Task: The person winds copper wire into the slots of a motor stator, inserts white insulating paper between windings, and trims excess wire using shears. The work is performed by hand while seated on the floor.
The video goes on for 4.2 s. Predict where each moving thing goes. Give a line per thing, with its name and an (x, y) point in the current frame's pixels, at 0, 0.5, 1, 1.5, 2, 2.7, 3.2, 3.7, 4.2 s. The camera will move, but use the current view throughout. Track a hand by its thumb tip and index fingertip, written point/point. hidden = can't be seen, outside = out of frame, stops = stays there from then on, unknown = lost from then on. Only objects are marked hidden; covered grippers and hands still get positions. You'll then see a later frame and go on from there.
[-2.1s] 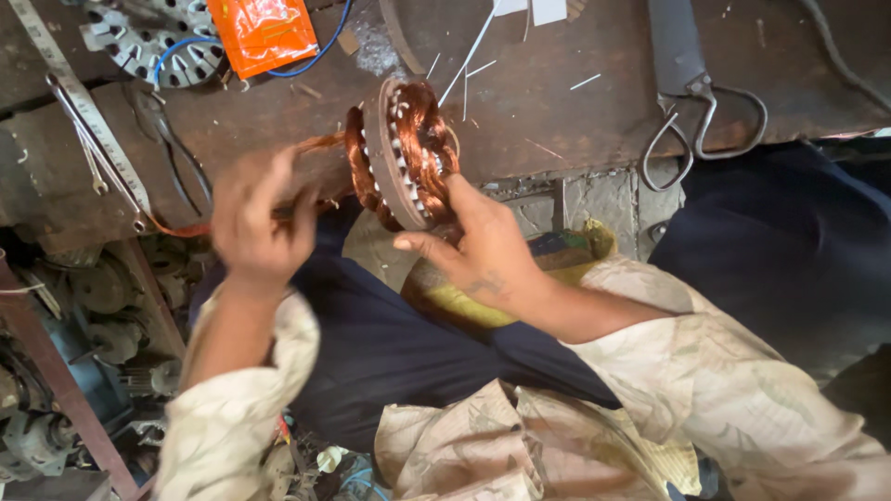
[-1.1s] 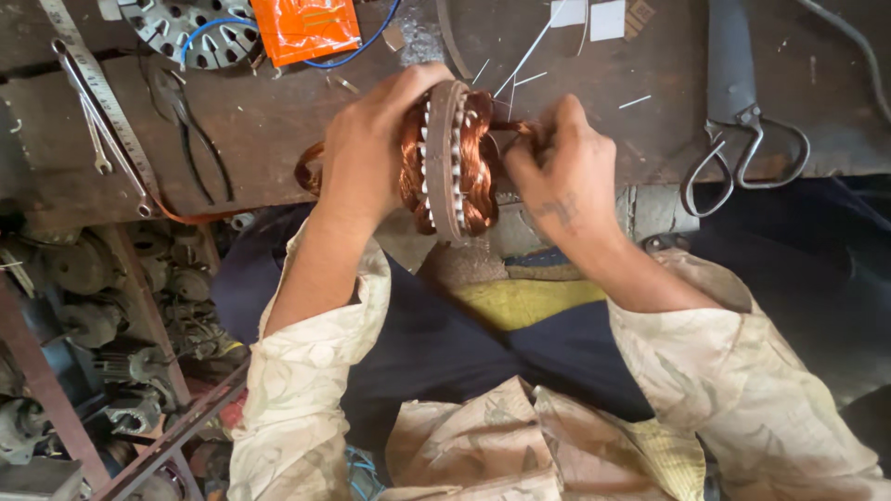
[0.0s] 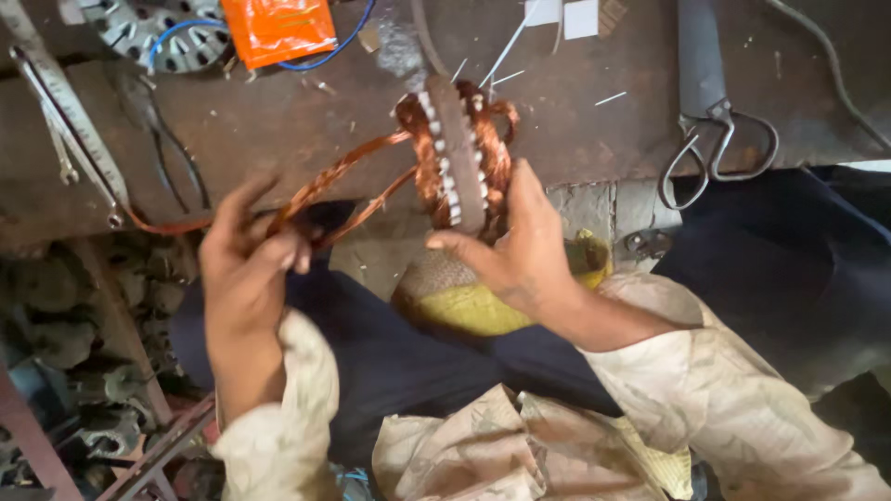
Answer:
motor stator with copper windings: (454, 156) (426, 164) (428, 159) (429, 159) (429, 155) (429, 154) (425, 151) (427, 153) (431, 148)
loose hank of copper wire: (309, 195) (300, 191) (366, 150) (336, 170) (304, 192) (298, 180) (308, 169) (319, 171) (311, 170)
left hand: (292, 238)/(274, 176) (261, 240)/(229, 189) (380, 161)/(357, 101) (365, 139)/(391, 68) (416, 157)/(382, 81) (385, 120)/(391, 68) (428, 203)/(417, 166) (423, 178)/(411, 135) (433, 187)/(412, 142)
right hand: (429, 240)/(490, 163) (421, 258)/(493, 171) (418, 251)/(487, 170) (419, 249)/(489, 167) (416, 246)/(486, 162) (415, 247)/(486, 161) (411, 242)/(480, 169) (411, 243)/(474, 177) (496, 152)/(526, 116)

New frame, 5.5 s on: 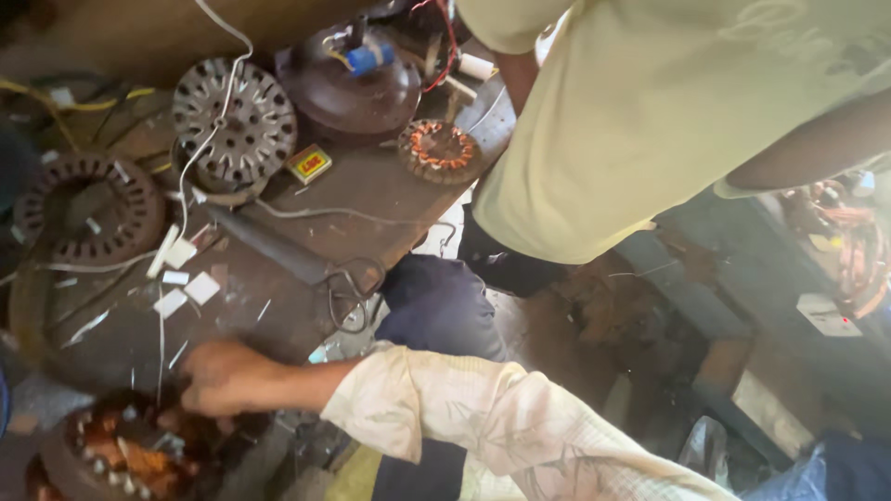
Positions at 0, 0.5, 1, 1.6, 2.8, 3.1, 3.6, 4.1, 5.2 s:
motor stator with copper windings: (123, 452) (176, 369) (207, 369) (208, 360) (229, 343) (240, 332) (232, 334) (232, 338) (205, 378)
loose hank of copper wire: hidden (87, 452) (114, 468) (107, 466) (71, 479) (75, 471) (121, 463) (130, 435) (101, 437)
left hand: (217, 347)/(205, 326) (179, 407)/(173, 378) (209, 426)/(200, 393) (202, 443)/(184, 402) outside outside/(121, 495) (189, 480)/(190, 459) (150, 414)/(164, 400) (164, 401)/(148, 391)
right hand: (182, 406)/(187, 401) (227, 339)/(215, 318) (231, 349)/(232, 340) (238, 356)/(223, 350) (206, 338)/(193, 335) (234, 357)/(215, 330) (254, 351)/(227, 342) (259, 351)/(237, 342) (216, 352)/(220, 337)

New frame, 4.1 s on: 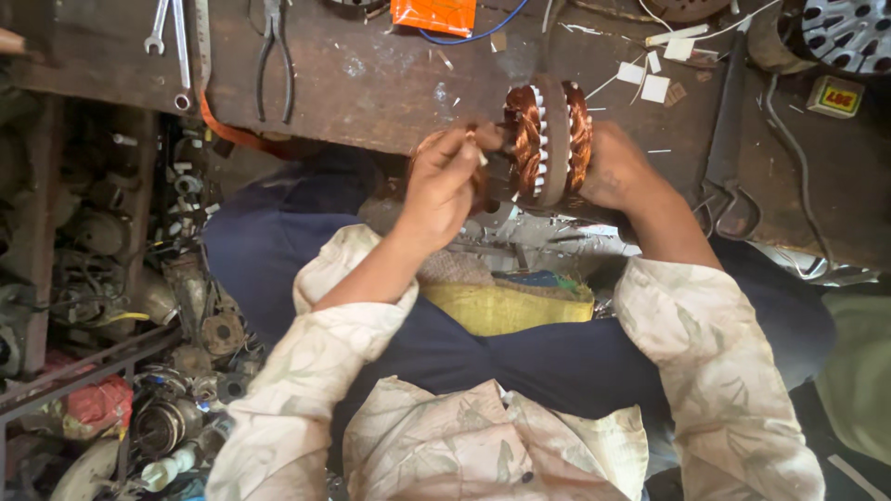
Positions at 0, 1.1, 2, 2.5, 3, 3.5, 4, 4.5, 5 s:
motor stator with copper windings: (547, 142) (534, 167) (509, 162) (496, 164) (497, 149) (496, 152) (497, 153) (494, 153) (500, 162)
loose hank of copper wire: (452, 146) (442, 126) (438, 116) (489, 155) (537, 191) (524, 197) hidden hidden hidden
left hand: (479, 148)/(496, 149) (496, 149)/(500, 131) (492, 160)/(492, 140) (493, 154)/(482, 141) (502, 157)/(493, 126) (507, 153)/(503, 117) (500, 150)/(497, 119) (498, 155)/(498, 112) (504, 139)/(513, 107)
right hand: (551, 177)/(545, 149) (557, 153)/(577, 147) (554, 166)/(557, 150) (546, 164)/(551, 158) (551, 166)/(561, 149) (536, 176)/(552, 149) (539, 169)/(550, 147) (539, 166)/(548, 156) (537, 168)/(557, 153)

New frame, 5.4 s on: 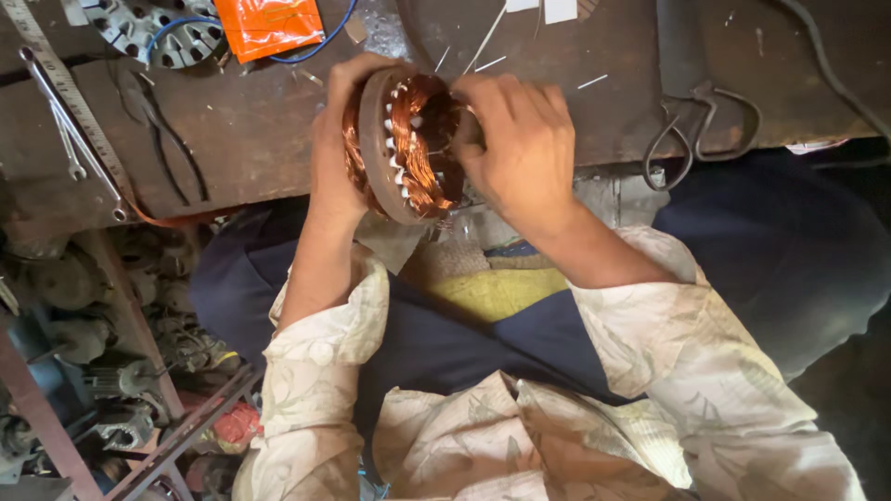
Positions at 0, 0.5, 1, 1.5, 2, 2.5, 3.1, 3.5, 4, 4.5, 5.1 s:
loose hank of copper wire: hidden hidden hidden (457, 114) (325, 119) (326, 135) (328, 134) (322, 127) (311, 123) (319, 120) (305, 108)
left hand: (416, 118)/(389, 66) (404, 111)/(388, 65) (403, 112)/(386, 60) (360, 137)/(338, 130) (411, 177)/(409, 142) (414, 176)/(392, 135) (419, 179)/(408, 141) (418, 163)/(396, 126) (389, 165)/(376, 122) (407, 179)/(387, 133) (379, 182)/(379, 147)
right hand: (475, 120)/(467, 99) (456, 103)/(452, 90) (466, 125)/(463, 87) (486, 164)/(470, 143) (465, 164)/(455, 137) (474, 151)/(469, 128) (460, 151)/(464, 119) (472, 138)/(465, 113) (465, 158)/(458, 138) (468, 156)/(457, 124) (478, 147)/(470, 131)

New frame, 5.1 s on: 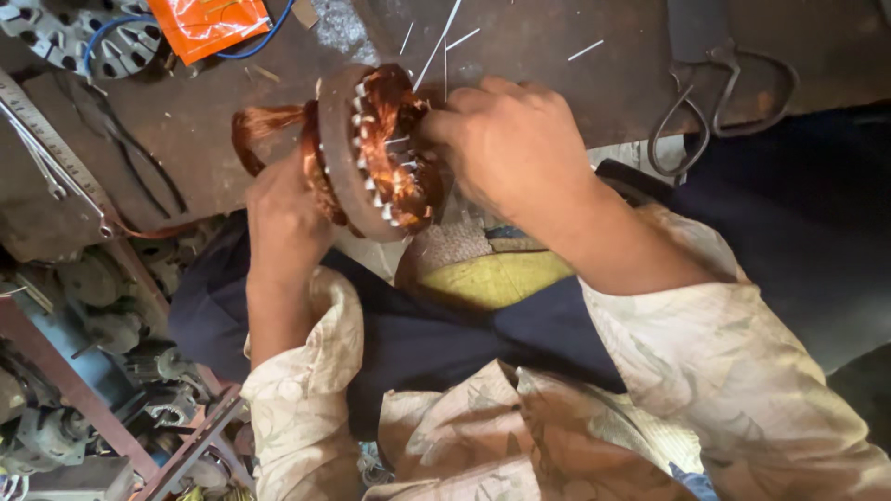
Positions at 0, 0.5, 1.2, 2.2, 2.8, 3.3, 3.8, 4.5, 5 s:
motor stator with copper windings: (370, 152) (378, 141) (476, 128) (421, 154) (403, 121) (400, 130) (416, 170) (413, 176) (378, 194)
loose hank of copper wire: (262, 128) (265, 109) (262, 228) (318, 192) (345, 133) hidden hidden hidden hidden
left hand: (354, 194)/(345, 161) (341, 189)/(346, 160) (218, 248)/(196, 144) (386, 185)/(220, 134) (368, 123)/(344, 94) (366, 131)/(338, 103) (376, 170)/(361, 159) (392, 160)/(355, 140) (372, 169)/(351, 126)
right hand: (448, 153)/(437, 136) (438, 159)/(420, 144) (498, 167)/(479, 139) (409, 179)/(365, 129) (441, 142)/(440, 142) (420, 119)/(422, 82) (430, 160)/(445, 131) (453, 145)/(466, 126) (414, 165)/(434, 151)

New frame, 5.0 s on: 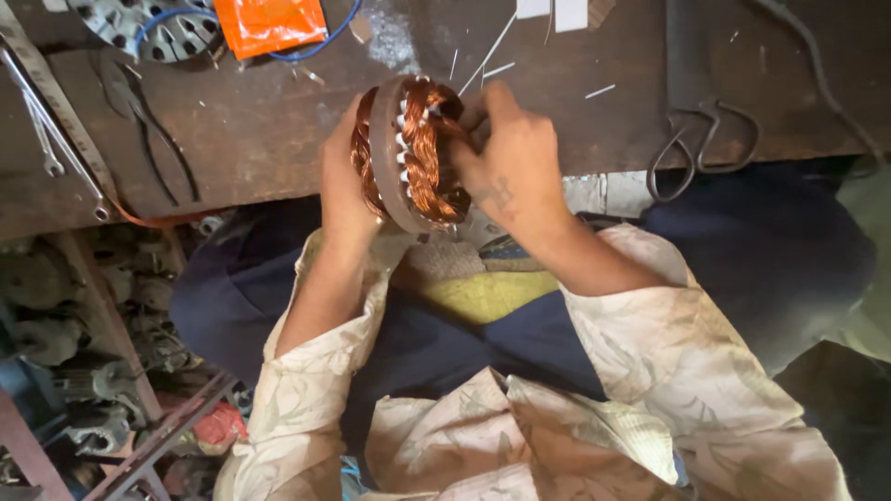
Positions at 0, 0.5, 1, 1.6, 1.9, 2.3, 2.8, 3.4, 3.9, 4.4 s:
motor stator with copper windings: (409, 154) (420, 145) (412, 150) (416, 146) (418, 140) (416, 139) (414, 135) (417, 136) stops
left hand: (406, 130)/(392, 86) (410, 147)/(393, 132) (411, 152)/(389, 146) (418, 141)/(402, 104) (420, 143)/(402, 104) (397, 141)/(379, 96) (412, 139)/(382, 76) (410, 149)/(402, 118) (432, 121)/(419, 82) (413, 117)/(412, 97)
right hand: (451, 130)/(472, 119) (481, 146)/(470, 97) (477, 143)/(473, 123) (480, 140)/(477, 117) (471, 135)/(468, 109) (472, 136)/(468, 118) (465, 115)/(452, 99) (467, 128)/(458, 97) (475, 139)/(468, 110) (475, 130)/(474, 111)

